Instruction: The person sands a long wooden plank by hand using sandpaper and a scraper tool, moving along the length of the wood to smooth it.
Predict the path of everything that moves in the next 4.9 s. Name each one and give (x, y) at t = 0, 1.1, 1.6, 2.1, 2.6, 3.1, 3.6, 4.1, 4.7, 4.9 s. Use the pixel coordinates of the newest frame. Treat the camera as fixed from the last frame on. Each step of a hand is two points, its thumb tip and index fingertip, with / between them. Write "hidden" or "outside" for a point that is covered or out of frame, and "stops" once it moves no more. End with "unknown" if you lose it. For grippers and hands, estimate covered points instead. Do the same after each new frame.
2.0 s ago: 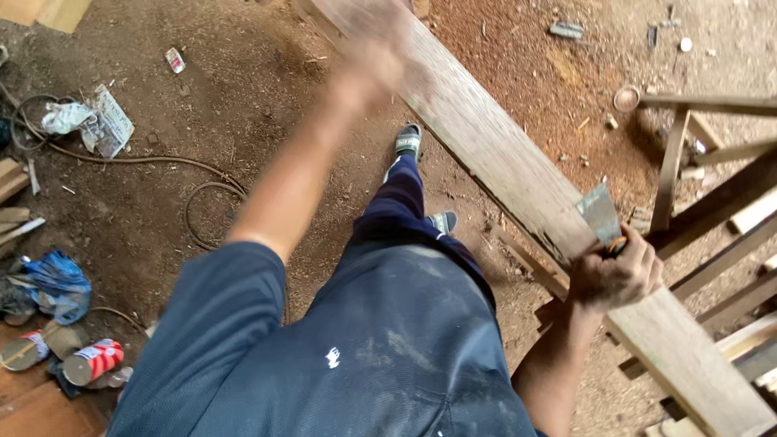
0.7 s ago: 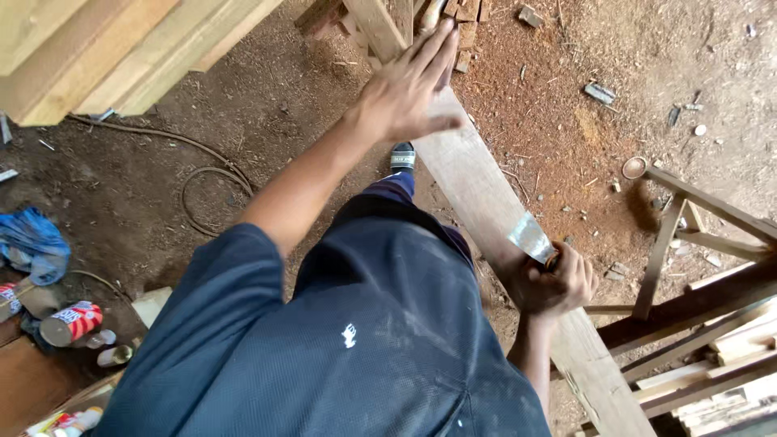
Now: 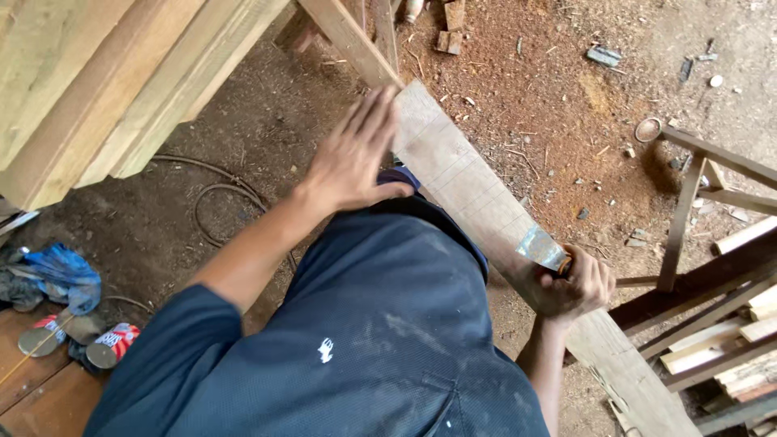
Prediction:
metal scraper with dark and orange handle: (550, 255) (536, 216) (639, 295) (637, 314) (639, 321) (641, 323) (635, 342) (617, 367) (659, 362) (658, 358)
folded piece of sandpaper: hidden hidden (485, 184) (591, 309) (623, 330) (548, 204) (518, 146) (561, 234) (598, 315) (527, 198)
long pale wooden plank: (549, 285) (564, 290) (593, 320) (586, 304) (590, 308) (592, 316) (581, 319) (566, 312) (530, 221) (544, 235)
left hand: (418, 190)/(397, 96) (434, 161)/(421, 96) (478, 254)/(500, 196) (541, 370)/(599, 326) (558, 389)/(640, 354) (522, 293)/(565, 223) (525, 241)/(551, 162) (520, 310)/(568, 258) (546, 384)/(592, 327) (529, 288)/(545, 210)
right hand: (551, 273)/(568, 251) (562, 233)/(566, 222) (655, 320)/(643, 321) (657, 344)/(652, 337) (662, 347)/(649, 347) (662, 356)/(653, 347) (652, 372)/(645, 366) (653, 382)/(644, 388) (676, 376)/(658, 390) (685, 386)/(663, 385)

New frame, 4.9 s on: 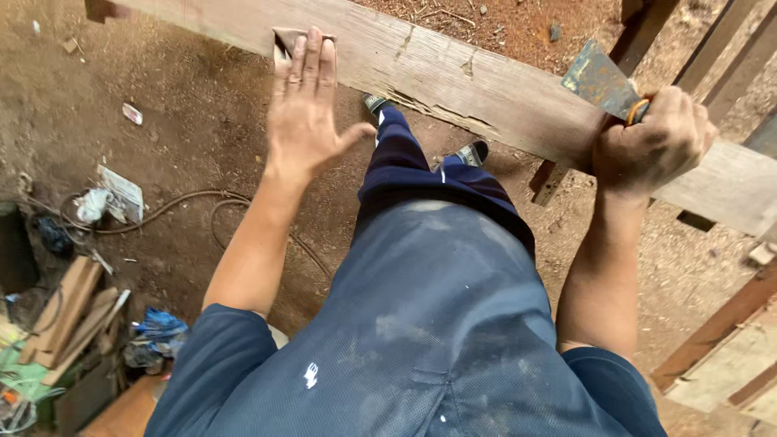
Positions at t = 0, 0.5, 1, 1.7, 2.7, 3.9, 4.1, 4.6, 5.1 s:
metal scraper with dark and orange handle: (613, 92) (596, 81) (604, 80) outside outside outside outside outside outside
folded piece of sandpaper: (299, 46) (330, 50) (564, 128) (586, 110) (722, 126) (619, 83) (633, 55) (730, 84) (679, 39)
long pale wooden plank: (407, 67) (405, 59) (420, 56) (460, 64) outside outside outside outside outside
left hand: (389, 128)/(342, 42) (409, 134)/(367, 59) (542, 237)/(580, 156) outside outside outside outside outside outside
right hand: (659, 98)/(641, 117) (636, 81)/(623, 99) (633, 80)/(633, 101) (499, 126)/(559, 77) (720, 107)/(755, 114) (654, 59)/(716, 71) (591, 49)/(693, 30) (638, 47)/(742, 44) (580, 45)/(695, 13)

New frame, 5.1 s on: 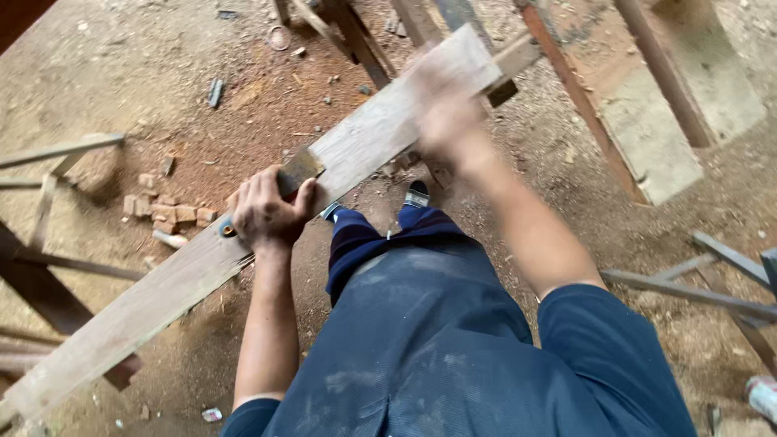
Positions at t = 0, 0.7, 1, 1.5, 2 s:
folded piece of sandpaper: (431, 73) (398, 86) (359, 153) (408, 120) (498, 47)
left hand: (314, 176)/(278, 170) (315, 179)/(283, 168) (315, 180)/(284, 171) (312, 176)/(280, 169) (328, 186)/(280, 173)
right hand: (395, 134)/(422, 57) (364, 141)/(382, 72) (344, 214)/(342, 147) (379, 170)/(393, 101) (462, 81)/(504, 31)

